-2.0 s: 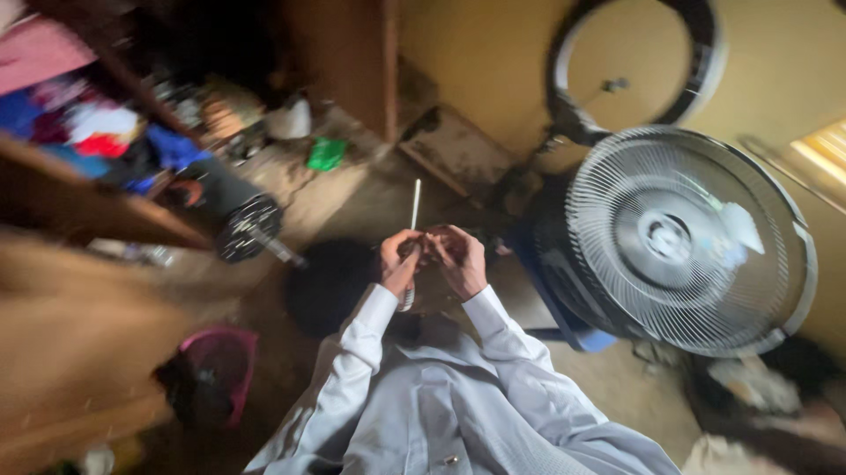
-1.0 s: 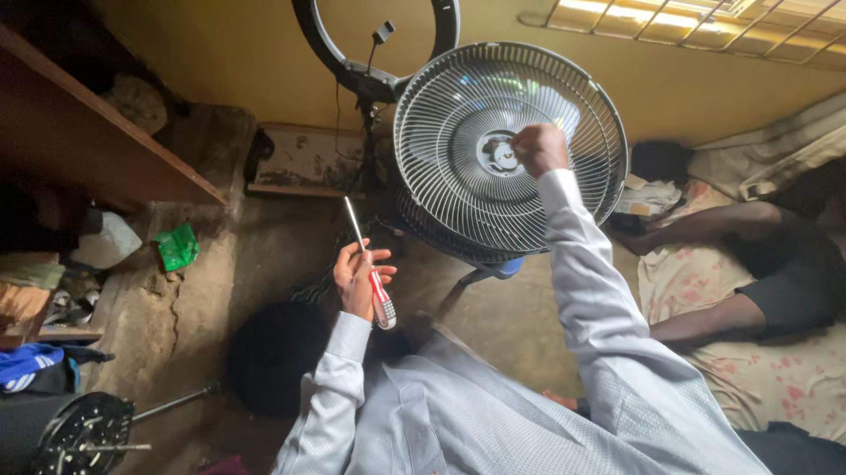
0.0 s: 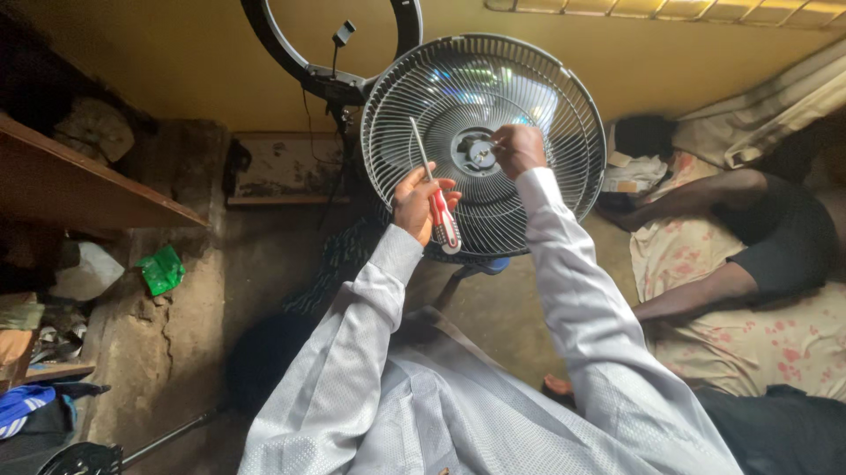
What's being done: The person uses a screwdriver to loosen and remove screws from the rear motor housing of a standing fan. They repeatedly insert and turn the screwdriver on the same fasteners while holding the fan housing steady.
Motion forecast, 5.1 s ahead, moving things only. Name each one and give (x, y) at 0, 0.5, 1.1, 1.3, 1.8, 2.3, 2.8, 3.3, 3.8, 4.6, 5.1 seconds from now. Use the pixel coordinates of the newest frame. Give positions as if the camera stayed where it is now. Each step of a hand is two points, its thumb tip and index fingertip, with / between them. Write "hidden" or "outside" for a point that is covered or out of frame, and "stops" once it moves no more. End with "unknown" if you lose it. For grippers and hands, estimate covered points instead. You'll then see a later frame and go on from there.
red-handled screwdriver: (435, 191) (342, 221) (166, 415) (157, 467) outside outside outside outside outside outside (124, 474)
black fan motor housing: (66, 462) (66, 462) (66, 462) (66, 462) (66, 462) outside outside outside outside outside outside
left hand: (435, 183)/(434, 162) (341, 221)/(338, 194) (138, 414)/(155, 401) (137, 458)/(157, 443) outside outside outside outside outside outside (107, 456)/(121, 459)
right hand: (494, 147)/(490, 137) (364, 215)/(359, 206) (199, 423)/(191, 392) outside/(150, 456) outside outside outside outside outside outside outside

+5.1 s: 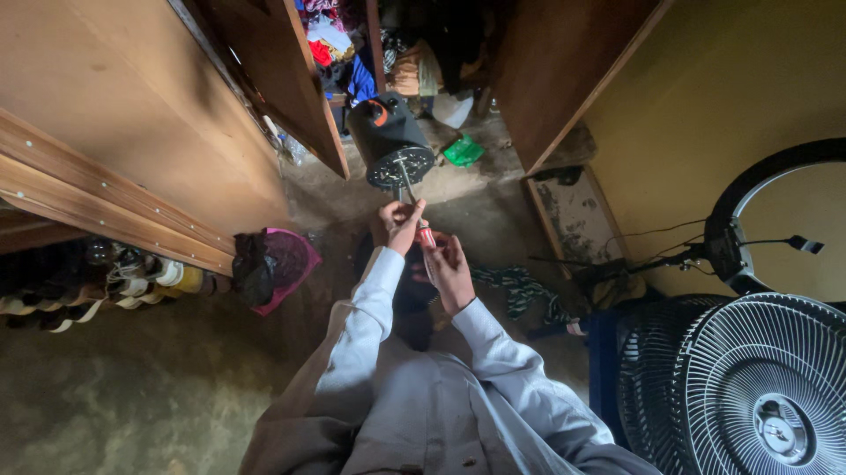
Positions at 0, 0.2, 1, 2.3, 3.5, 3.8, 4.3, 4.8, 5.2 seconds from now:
red-handled screwdriver: (422, 224) (421, 225) (428, 226) (409, 240) (391, 226) (419, 248) (557, 295) (751, 437) outside
left hand: (421, 203)/(415, 210) (417, 204)/(418, 210) (420, 205)/(431, 207) (410, 206)/(413, 210) (406, 205)/(408, 202) (446, 229)/(447, 228) (594, 287)/(590, 288) (811, 457)/(802, 452) outside
right hand: (430, 244)/(429, 234) (443, 244)/(424, 242) (440, 249)/(436, 248) (404, 180)/(406, 183) (427, 202)/(423, 197) (457, 235)/(451, 234) (614, 303)/(600, 301) outside outside

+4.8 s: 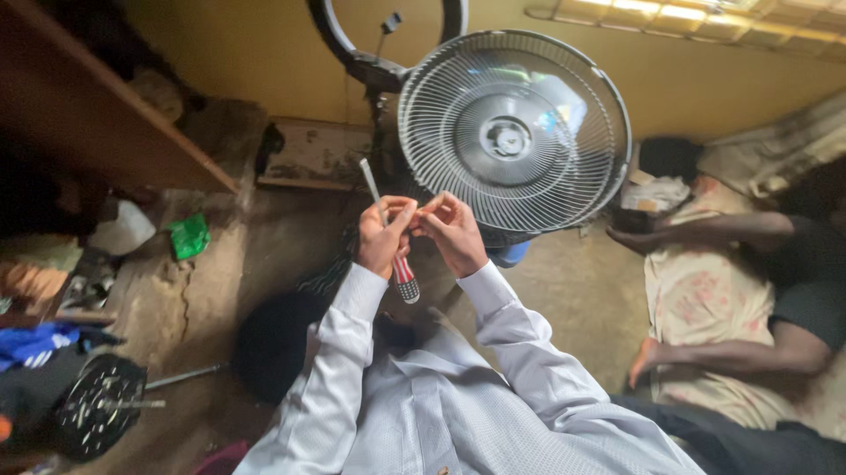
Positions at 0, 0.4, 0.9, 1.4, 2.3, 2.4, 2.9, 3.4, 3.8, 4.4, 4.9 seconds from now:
red-handled screwdriver: (390, 235) (470, 189) (491, 169) (493, 176) (349, 214) (295, 255) (169, 410) (100, 397) (64, 369) (56, 372) (66, 362)
left hand: (410, 206)/(411, 207) (471, 151)/(485, 158) (488, 141)/(502, 142) (493, 149)/(503, 152) (335, 189)/(344, 176) (273, 238)/(287, 226) (149, 401)/(172, 387) outside (104, 422)/outside (92, 425)/outside (38, 453)/outside
right hand: (421, 212)/(422, 211) (509, 167)/(505, 160) (540, 142)/(536, 141) (536, 145)/(535, 149) (384, 239)/(381, 232) (336, 293)/(328, 283) (191, 422)/(192, 419) (126, 420)/(122, 399) (88, 394)/(51, 368) (84, 402)/(57, 379) (78, 398)/(69, 369)

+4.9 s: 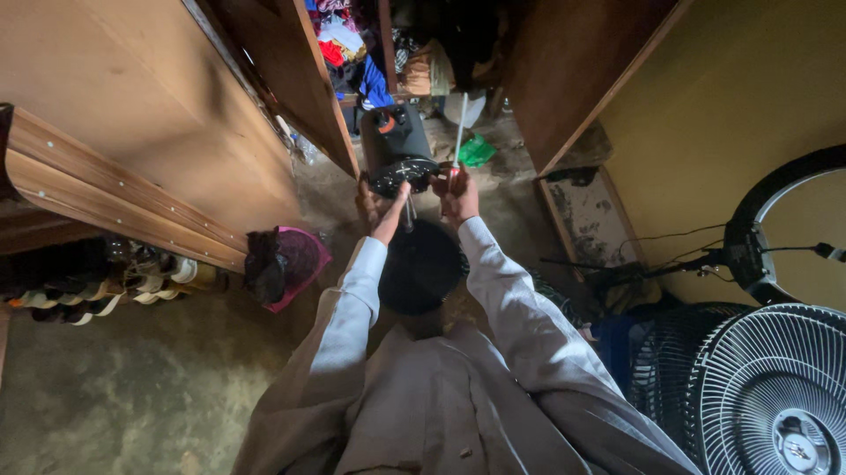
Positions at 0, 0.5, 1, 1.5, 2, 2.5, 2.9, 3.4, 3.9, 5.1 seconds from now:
red-handled screwdriver: (456, 158) (458, 160) (453, 165) (460, 224) (456, 244) (449, 229) (446, 228) (444, 228) (445, 227) (467, 161)
left hand: (407, 188)/(375, 171) (388, 170)/(387, 175) (398, 174)/(386, 170) (388, 176)/(370, 172) (431, 202)/(375, 177) (429, 199)/(376, 172) (430, 197)/(376, 170) (427, 197)/(376, 172) (428, 197)/(373, 179) (393, 178)/(364, 163)
right hand: (433, 180)/(449, 161) (433, 180)/(449, 161) (433, 192)/(453, 161) (449, 233)/(456, 219) (461, 275)/(463, 247) (454, 256)/(456, 229) (448, 254)/(454, 228) (462, 240)/(443, 239) (458, 237)/(443, 238) (448, 185)/(457, 171)

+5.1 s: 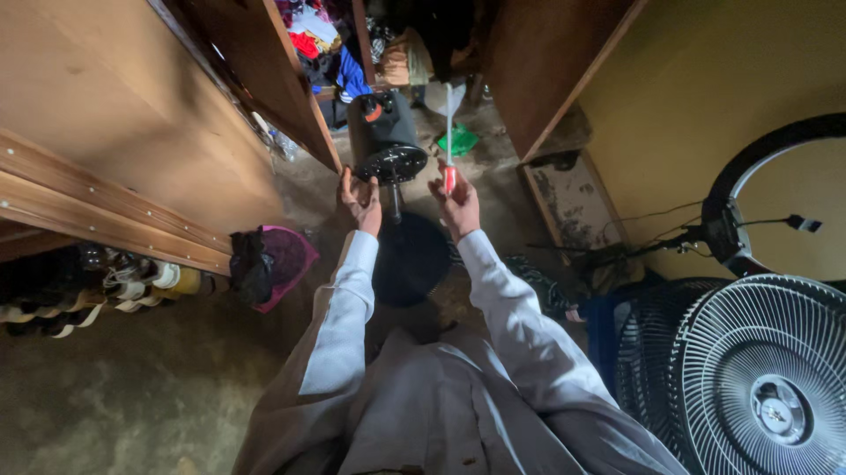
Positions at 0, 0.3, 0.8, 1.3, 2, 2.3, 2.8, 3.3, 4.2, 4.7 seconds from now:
red-handled screwdriver: (449, 158) (440, 150) (445, 160) (449, 160) (457, 201) (454, 182) (440, 161) (443, 159) (441, 210) (424, 226)
left hand: (377, 179)/(347, 165) (371, 179)/(362, 173) (376, 182)/(368, 179) (374, 181)/(364, 173) (384, 179)/(355, 161) (375, 147)/(344, 144) (383, 153)/(372, 165) (392, 155)/(361, 147) (388, 146)/(358, 144) (378, 136)/(335, 140)
right hand: (432, 184)/(440, 169) (429, 166)/(432, 157) (426, 171)/(434, 168) (428, 176)/(437, 171) (443, 218)/(447, 212) (442, 205)/(453, 186) (429, 183)/(436, 166) (430, 178)/(442, 158) (437, 223)/(441, 211) (430, 251)/(430, 227)

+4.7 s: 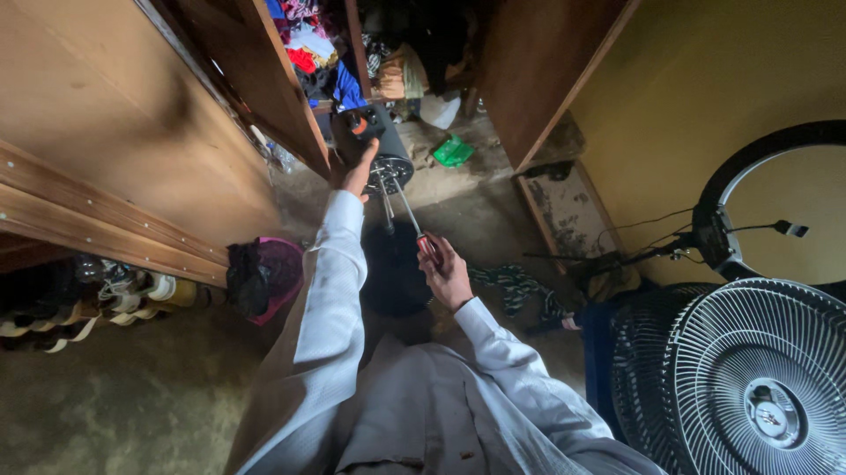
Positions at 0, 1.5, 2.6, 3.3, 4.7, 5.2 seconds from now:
left hand: (375, 145)/(332, 148) (380, 142)/(334, 140) (382, 143)/(338, 137) (382, 140)/(337, 137) (384, 142)/(347, 132) (390, 146)/(344, 139)
right hand: (425, 257)/(426, 234) (424, 251)/(423, 235) (414, 256)/(424, 249) (435, 247)/(417, 257) (422, 247)/(418, 254) (435, 243)/(416, 251)

